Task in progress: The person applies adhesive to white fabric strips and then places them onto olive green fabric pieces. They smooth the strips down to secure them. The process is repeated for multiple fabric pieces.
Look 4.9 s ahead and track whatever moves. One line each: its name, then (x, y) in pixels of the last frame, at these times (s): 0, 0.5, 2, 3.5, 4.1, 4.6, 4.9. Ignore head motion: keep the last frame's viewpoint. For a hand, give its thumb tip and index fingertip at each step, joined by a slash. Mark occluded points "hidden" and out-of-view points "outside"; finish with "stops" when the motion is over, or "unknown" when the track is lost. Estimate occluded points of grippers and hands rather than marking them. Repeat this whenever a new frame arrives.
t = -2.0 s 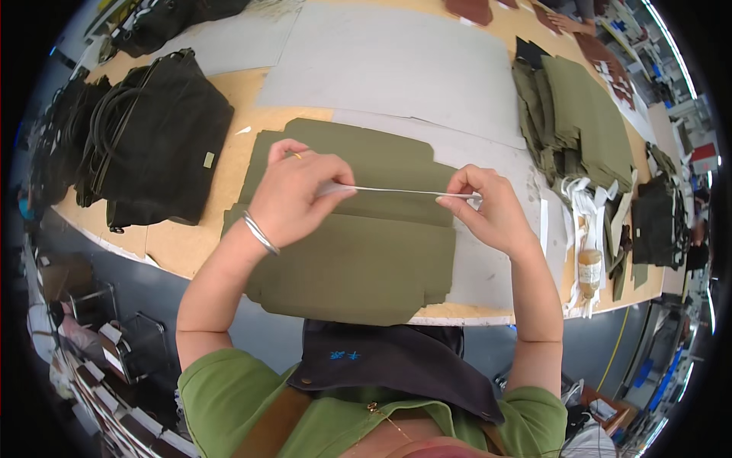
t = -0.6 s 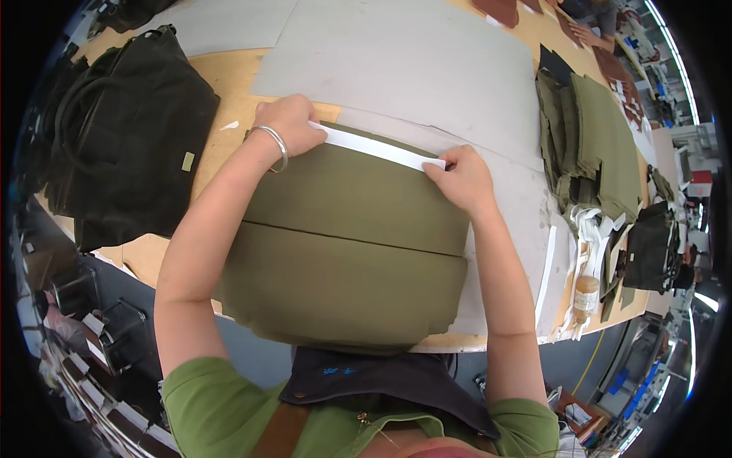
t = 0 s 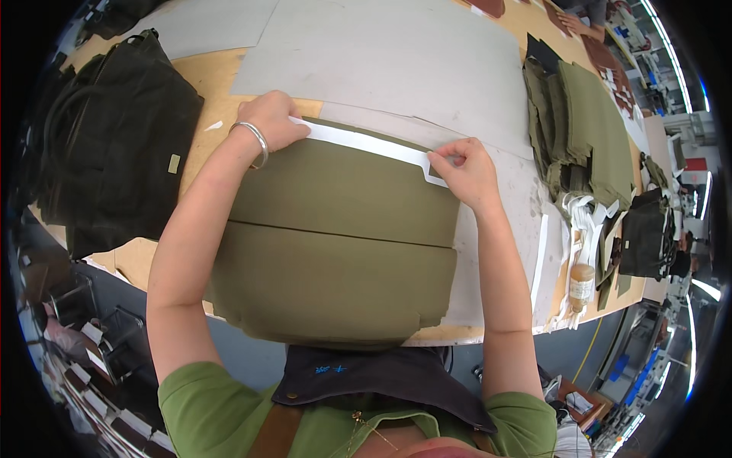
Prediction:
white fabric strip: (361, 141) (360, 140) (376, 144) (355, 138) stops
left hand: (299, 130)/(289, 125) (302, 132)/(285, 126) (249, 159)/(244, 136) (245, 179)/(258, 141) (411, 201)/(423, 163) (381, 206)/(391, 156) (284, 177)/(268, 126)
right hand: (434, 161)/(439, 159) (430, 163)/(442, 151) (300, 157)/(301, 125) (279, 166)/(269, 143) (477, 201)/(474, 187) (409, 210)/(426, 163) (414, 198)/(440, 154)

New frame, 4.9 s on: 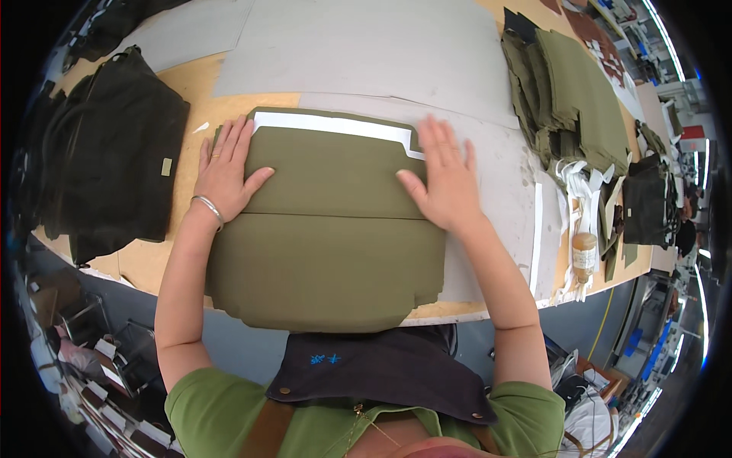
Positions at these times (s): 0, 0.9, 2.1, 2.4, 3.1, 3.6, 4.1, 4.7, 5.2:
white fabric strip: (333, 125) (289, 210) hidden hidden hidden hidden hidden hidden hidden
olive green fabric piece: (332, 167) (300, 215) (327, 269) stops
white fabric strip: (538, 234) (538, 234) (558, 281) (529, 249) (362, 181) (339, 125) stops
left hand: (272, 169)/(252, 122) (175, 245)/(168, 241) (545, 266)/(546, 266) (504, 248)/(535, 209) (302, 186)/(296, 179) (277, 122)/(266, 120) (277, 122)/(269, 120) (275, 124)/(267, 119) (278, 125)/(263, 122)
right hand: (400, 176)/(422, 131) (397, 229)/(380, 210) (561, 269)/(583, 240) (543, 192)/(556, 179) (427, 190)/(439, 182) (399, 135)/(413, 139) (397, 137)/(412, 139) (430, 130)/(433, 124) (422, 136)/(422, 136)

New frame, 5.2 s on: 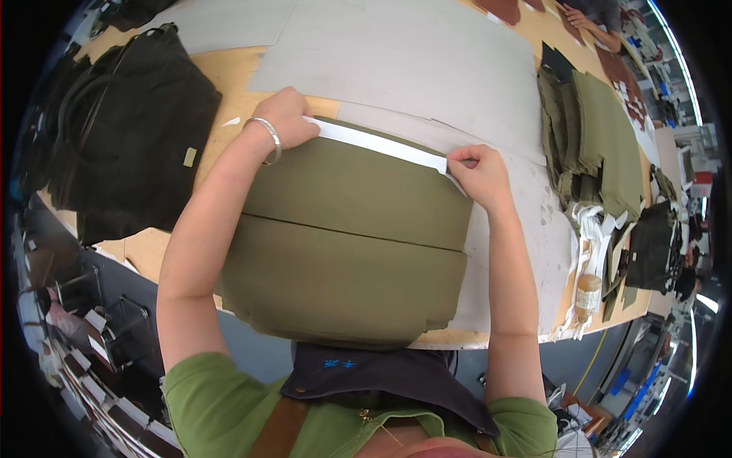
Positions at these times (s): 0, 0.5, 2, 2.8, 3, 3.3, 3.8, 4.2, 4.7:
white fabric strip: (375, 143) (374, 138) (387, 147) (361, 137) stops
left hand: (311, 131)/(296, 125) (299, 126)/(288, 113) (269, 153)/(288, 132) (394, 165)/(422, 155) (408, 169)/(435, 161) (402, 168)/(428, 161) (404, 175)/(432, 170) (405, 182)/(434, 182) (390, 195)/(406, 159)
right hand: (453, 164)/(453, 164) (342, 175)/(352, 124) (317, 149)/(317, 132) (466, 195)/(471, 175) (459, 187)/(461, 171) (456, 185)/(463, 168) (474, 183)/(477, 172) (483, 204)/(480, 188) (433, 215)/(446, 171)

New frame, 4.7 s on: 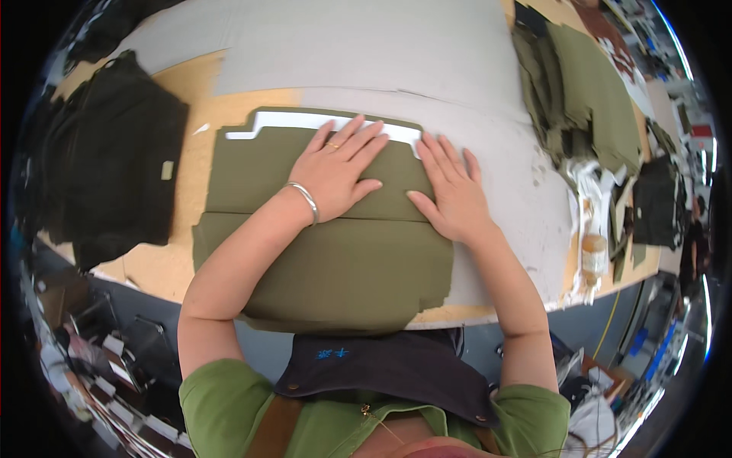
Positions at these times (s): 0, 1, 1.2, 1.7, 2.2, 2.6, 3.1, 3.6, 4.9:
white fabric strip: (332, 121) (312, 184) hidden hidden hidden hidden hidden hidden hidden
olive green fabric piece: (320, 167) (319, 190) (352, 272) stops
white fabric strip: hidden hidden hidden hidden hidden (596, 206) (622, 178) (487, 233) (540, 264)
left hand: (367, 175)/(379, 136) (226, 230)/(220, 232) (181, 254)/(173, 252) (262, 217)/(264, 212) (291, 225)/(302, 212) (295, 222)/(307, 212) (367, 185)/(380, 174) (455, 211)/(477, 195) (555, 238)/(559, 211)
right hand: (415, 189)/(422, 143) (406, 160)/(392, 112) (405, 273)/(379, 264) (576, 225)/(580, 225) (594, 216)/(598, 215) (587, 214)/(593, 213) (606, 168)/(591, 167) (482, 239)/(485, 231) (598, 213)/(610, 205)

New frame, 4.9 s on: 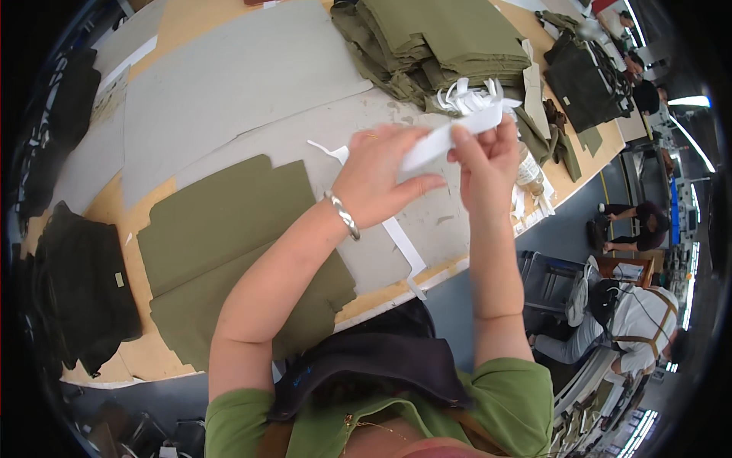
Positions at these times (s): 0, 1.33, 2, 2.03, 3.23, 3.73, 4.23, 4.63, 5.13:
white fabric strip: (448, 137) (427, 185) (427, 185) (427, 185) (427, 185) (427, 185) (427, 185) (427, 185) (430, 217)
white fabric strip: hidden hidden (528, 83) (528, 79) hidden (448, 158) (446, 178) stops
left hand: (429, 178)/(422, 150) (393, 210)/(389, 170) (393, 210)/(390, 169) (390, 209)/(387, 168) (468, 191)/(484, 174) (443, 134)/(438, 131) (434, 211)/(445, 179) (434, 220)/(448, 192) (411, 243)/(426, 204)
right hand: (465, 124)/(483, 107) (511, 183)/(512, 186) (532, 81)/(531, 85) (535, 73)/(531, 77) (489, 192)/(501, 175) (458, 195)/(457, 195) (458, 223)/(465, 220) (538, 167)/(552, 152) (437, 249)/(446, 251)

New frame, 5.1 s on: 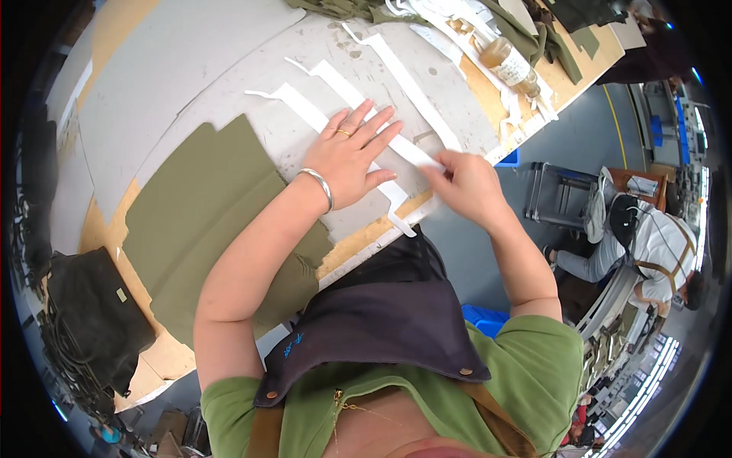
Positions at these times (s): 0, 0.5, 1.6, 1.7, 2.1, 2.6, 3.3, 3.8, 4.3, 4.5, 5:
white fabric strip: (395, 140) (373, 113) stops
amber glue bottle: (508, 65) (503, 66) outside outside (302, 6) (292, 12) (291, 8) (288, 12) (298, 23) (317, 13) (339, 26)
left hand: (390, 172)/(398, 124) (319, 133)/(306, 100) (298, 136)/(271, 106) (298, 136)/(272, 105) (298, 137)/(272, 106) (297, 138)/(272, 106) (300, 139)/(272, 106) (298, 139)/(273, 107) (294, 137)/(272, 112) stops
right hand: (421, 175)/(434, 175) (503, 82)/(524, 64) outside (329, 1)/outside outside/(307, 16) (289, 3)/(299, 20) (285, 1)/(300, 10) (284, 9)/(295, 15) (301, 31)/(314, 20) (315, 15)/(330, 12) (340, 19)/(350, 35)

